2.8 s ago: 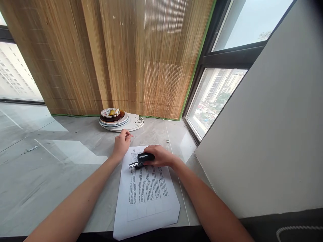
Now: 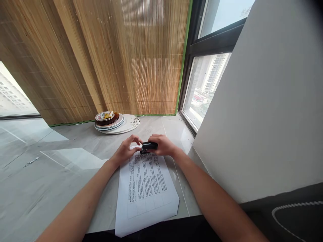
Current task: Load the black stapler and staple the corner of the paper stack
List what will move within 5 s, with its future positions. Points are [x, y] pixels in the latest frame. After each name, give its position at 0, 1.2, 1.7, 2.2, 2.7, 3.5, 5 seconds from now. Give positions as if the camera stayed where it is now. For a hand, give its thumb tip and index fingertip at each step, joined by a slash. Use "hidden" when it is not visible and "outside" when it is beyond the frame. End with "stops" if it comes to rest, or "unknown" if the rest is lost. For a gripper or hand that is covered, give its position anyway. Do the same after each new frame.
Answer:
black stapler: [149, 147] [159, 141] [157, 141] [156, 142] [155, 142] [124, 163] [143, 162]
stack of printed paper: [146, 188] [139, 188] [138, 189] [137, 189] [136, 190] [129, 194] [129, 194]
left hand: [141, 147]/[141, 142] [146, 161]/[153, 150] [147, 161]/[154, 151] [147, 162]/[154, 151] [147, 162]/[154, 151] [101, 130]/[106, 133] [99, 128]/[101, 137]
right hand: [149, 151]/[150, 147] [156, 148]/[158, 144] [156, 144]/[151, 141] [156, 144]/[152, 143] [156, 145]/[152, 143] [127, 169]/[124, 163] [137, 150]/[135, 144]

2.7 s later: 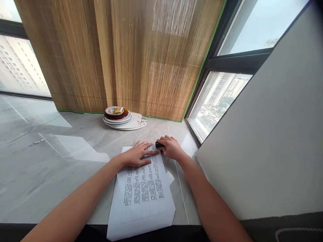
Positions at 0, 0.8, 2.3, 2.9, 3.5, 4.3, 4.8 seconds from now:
black stapler: [160, 145] [130, 160] [145, 162] [145, 158] [153, 153] [153, 152] [154, 140]
stack of printed paper: [142, 188] [142, 191] [142, 191] [154, 183] [153, 178] [150, 178] [149, 180]
left hand: [150, 162]/[159, 153] [113, 123]/[116, 127] [111, 121]/[111, 130] [147, 150]/[149, 149] [145, 147]/[147, 148] [140, 141]/[145, 141] [140, 134]/[146, 133]
right hand: [161, 148]/[157, 145] [132, 167]/[131, 160] [142, 150]/[140, 143] [147, 166]/[142, 153] [156, 156]/[151, 149] [153, 158]/[149, 150] [159, 144]/[151, 142]

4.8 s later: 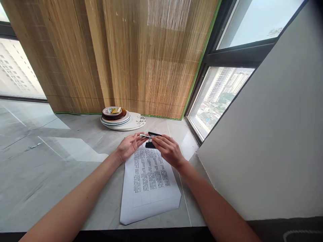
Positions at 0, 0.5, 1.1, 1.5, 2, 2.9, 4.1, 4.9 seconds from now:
black stapler: [153, 140] [154, 151] [152, 162] [152, 162] [152, 162] [155, 145] [155, 145] [158, 145]
small strip of staples: [125, 138] [125, 138] [125, 138] hidden hidden [143, 138] [142, 143] hidden
small strip of staples: hidden hidden [147, 147] [174, 137] [174, 137] hidden hidden hidden
left hand: [139, 134]/[144, 133] [138, 131]/[139, 130] [150, 152]/[150, 141] [131, 137]/[134, 133] [127, 139]/[130, 137] [145, 140]/[145, 135] [148, 145]/[151, 144] [147, 146]/[149, 144]
right hand: [158, 144]/[149, 142] [158, 154]/[152, 148] [148, 151]/[145, 150] [174, 136]/[174, 136] [168, 136]/[167, 132] [155, 148]/[155, 142] [155, 147]/[155, 141] [157, 146]/[157, 141]

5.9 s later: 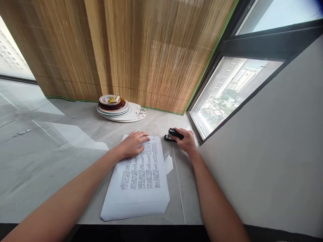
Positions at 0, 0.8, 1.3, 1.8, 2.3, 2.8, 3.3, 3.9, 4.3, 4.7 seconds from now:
black stapler: [174, 135] [164, 139] [164, 141] [163, 141] [161, 141] [169, 139] [136, 156] [157, 158] stops
stack of printed paper: [139, 177] [138, 185] [138, 185] [138, 184] [138, 184] [138, 185] [126, 203] [126, 203] [115, 194] [147, 184]
left hand: [144, 146]/[151, 141] [149, 151]/[161, 148] [146, 151]/[161, 148] [146, 150]/[160, 148] [147, 151]/[161, 148] [146, 150]/[160, 148] [120, 125]/[122, 127] [119, 125]/[119, 128] [113, 124]/[114, 128] [137, 132]/[141, 134]
right hand: [172, 135]/[172, 131] [163, 140]/[157, 134] [162, 140]/[157, 135] [161, 140]/[156, 135] [161, 141]/[156, 139] [172, 140]/[166, 134] [139, 161]/[137, 149] [152, 143]/[152, 136] [122, 145]/[121, 136] [147, 145]/[142, 140]

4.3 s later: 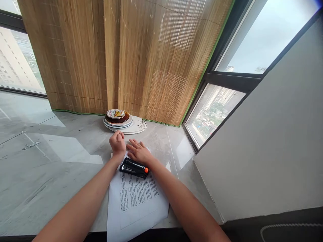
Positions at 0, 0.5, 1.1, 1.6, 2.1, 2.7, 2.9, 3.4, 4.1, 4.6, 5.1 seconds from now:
black stapler: [134, 168] [134, 168] [151, 166] [152, 161] [155, 162] [152, 162] [156, 153] [151, 149] [153, 167] [147, 170] [147, 170]
stack of printed paper: [137, 193] [156, 188] [157, 189] [158, 181] stops
left hand: [121, 136]/[122, 139] [142, 143]/[146, 144] [137, 141]/[142, 140] [147, 151]/[151, 153] [146, 150]/[151, 152] [143, 147]/[148, 149] [142, 137]/[146, 136] [140, 134]/[147, 143] [139, 131]/[147, 139] [142, 133]/[153, 144] [143, 133]/[153, 143]
right hand: [128, 155]/[126, 147] [151, 155]/[146, 150] [154, 173]/[155, 165] [156, 166]/[153, 161] [164, 163]/[156, 159] [156, 171]/[153, 163] [157, 158]/[154, 154] [161, 152]/[150, 149] [155, 165]/[150, 162] [142, 168]/[140, 160] [145, 161]/[142, 158]

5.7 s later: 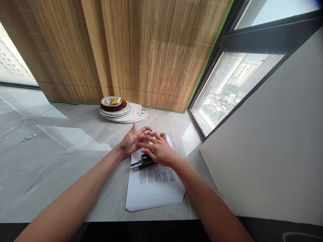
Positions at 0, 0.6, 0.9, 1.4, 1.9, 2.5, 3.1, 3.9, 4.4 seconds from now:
black stapler: [145, 161] [145, 161] [145, 161] [145, 161] [152, 159] [158, 139] stops
small strip of staples: [134, 130] [134, 130] [134, 130] [132, 130] [142, 128] [141, 125] [142, 127] [146, 132] hidden
left hand: [137, 121]/[151, 131] [134, 126]/[136, 127] [129, 132]/[132, 127] [133, 130]/[136, 129] [142, 128]/[144, 127] [143, 127]/[143, 124] [143, 128]/[142, 125] [147, 132]/[148, 129] [147, 132]/[147, 135]
right hand: [142, 150]/[138, 147] [171, 128]/[166, 127] [177, 132]/[172, 133] [175, 130]/[171, 129] [157, 156]/[149, 145] [157, 143]/[157, 139] stops

